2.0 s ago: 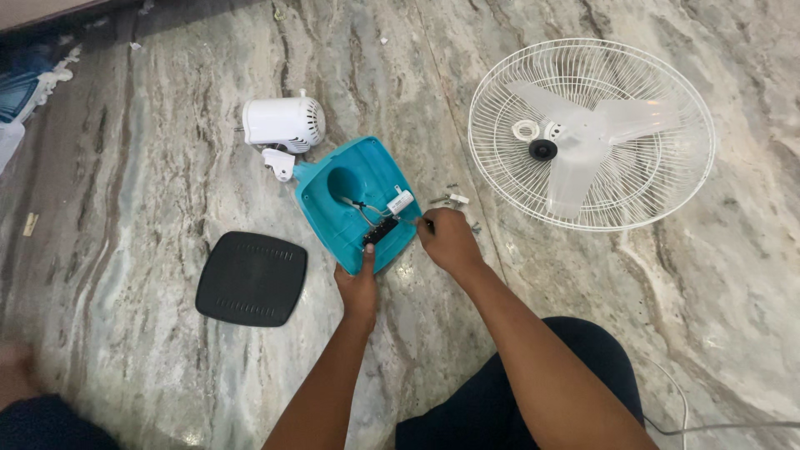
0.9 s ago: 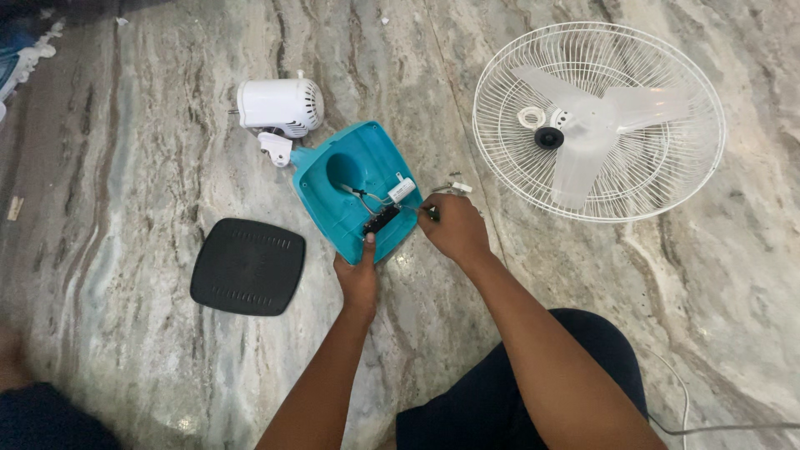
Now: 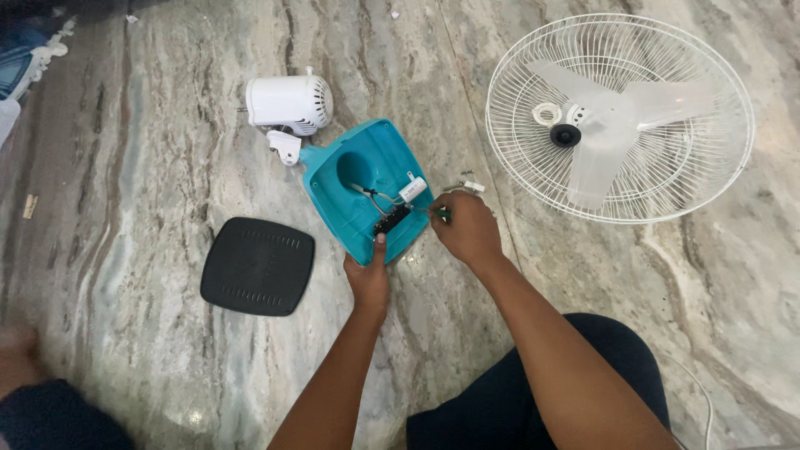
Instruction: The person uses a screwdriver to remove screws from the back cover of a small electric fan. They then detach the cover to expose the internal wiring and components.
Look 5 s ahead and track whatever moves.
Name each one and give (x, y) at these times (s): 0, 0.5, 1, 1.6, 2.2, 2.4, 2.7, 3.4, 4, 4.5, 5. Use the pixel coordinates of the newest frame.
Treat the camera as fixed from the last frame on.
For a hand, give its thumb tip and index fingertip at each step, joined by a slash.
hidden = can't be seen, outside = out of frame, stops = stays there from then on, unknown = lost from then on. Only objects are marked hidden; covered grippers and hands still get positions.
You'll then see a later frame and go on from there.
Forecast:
left hand: (380, 235)/(377, 231) (380, 237)/(376, 231) (381, 235)/(377, 231) (264, 140)/(257, 135) (383, 129)/(378, 125) (384, 129)/(377, 124) stops

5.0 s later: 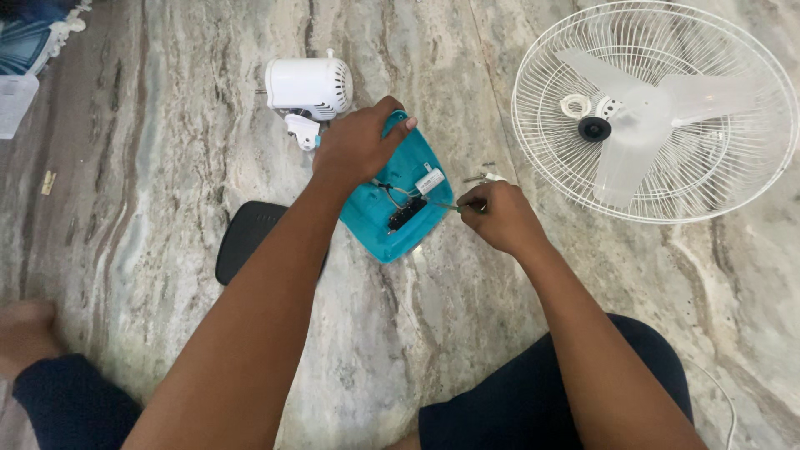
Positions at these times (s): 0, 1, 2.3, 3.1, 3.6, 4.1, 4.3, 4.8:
right hand: (466, 214)/(462, 205) (463, 224)/(452, 206) (463, 209)/(454, 202) (459, 210)/(451, 202) (452, 207)/(448, 207) (451, 212)/(448, 200) (445, 213)/(447, 212) (450, 220)/(447, 207)

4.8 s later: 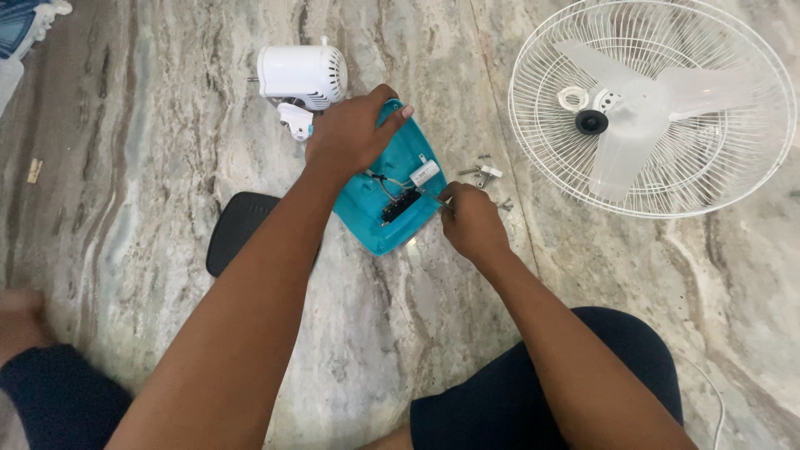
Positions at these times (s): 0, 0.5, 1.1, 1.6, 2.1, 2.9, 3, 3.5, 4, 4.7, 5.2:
green-handled screwdriver: (441, 201) (442, 200) (445, 199) (446, 200) (445, 199) (423, 216) (419, 217) (414, 217) (512, 183) (510, 175) (467, 193)
right hand: (446, 211)/(442, 198) (444, 204)/(441, 200) (443, 208)/(442, 200) (442, 207)/(443, 196) (442, 206)/(445, 202) (416, 230)/(420, 216) (415, 231)/(420, 218) (412, 230)/(418, 222) (501, 205)/(514, 202) (494, 190)/(509, 191) (450, 206)/(467, 205)

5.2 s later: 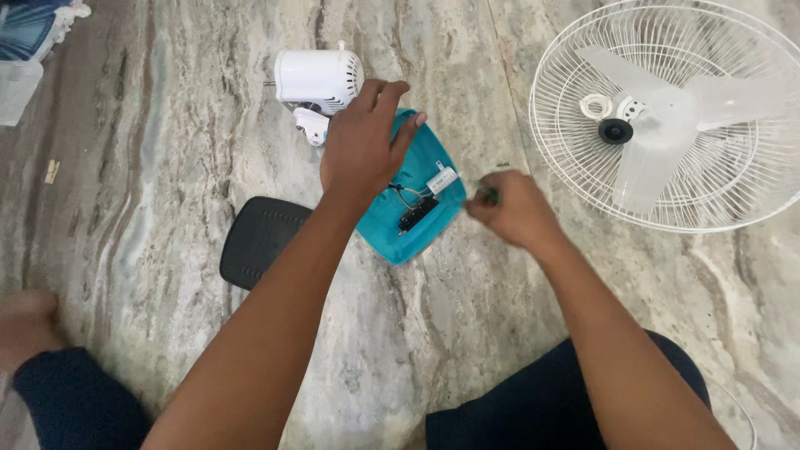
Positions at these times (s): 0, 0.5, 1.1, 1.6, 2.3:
teal fan base with white motor: (396, 186) (386, 178) (402, 139) (404, 153) (406, 151)
green-handled screwdriver: (485, 194) (444, 212) (474, 193) (454, 206) (452, 207)
left hand: (422, 115)/(406, 89) (394, 241)/(360, 221) (409, 198)/(389, 182) (409, 216)/(394, 206) (411, 207)/(397, 205)
right hand: (467, 207)/(485, 206) (437, 222)/(442, 214) (461, 198)/(455, 185) (448, 214)/(443, 206) (444, 215)/(437, 207)

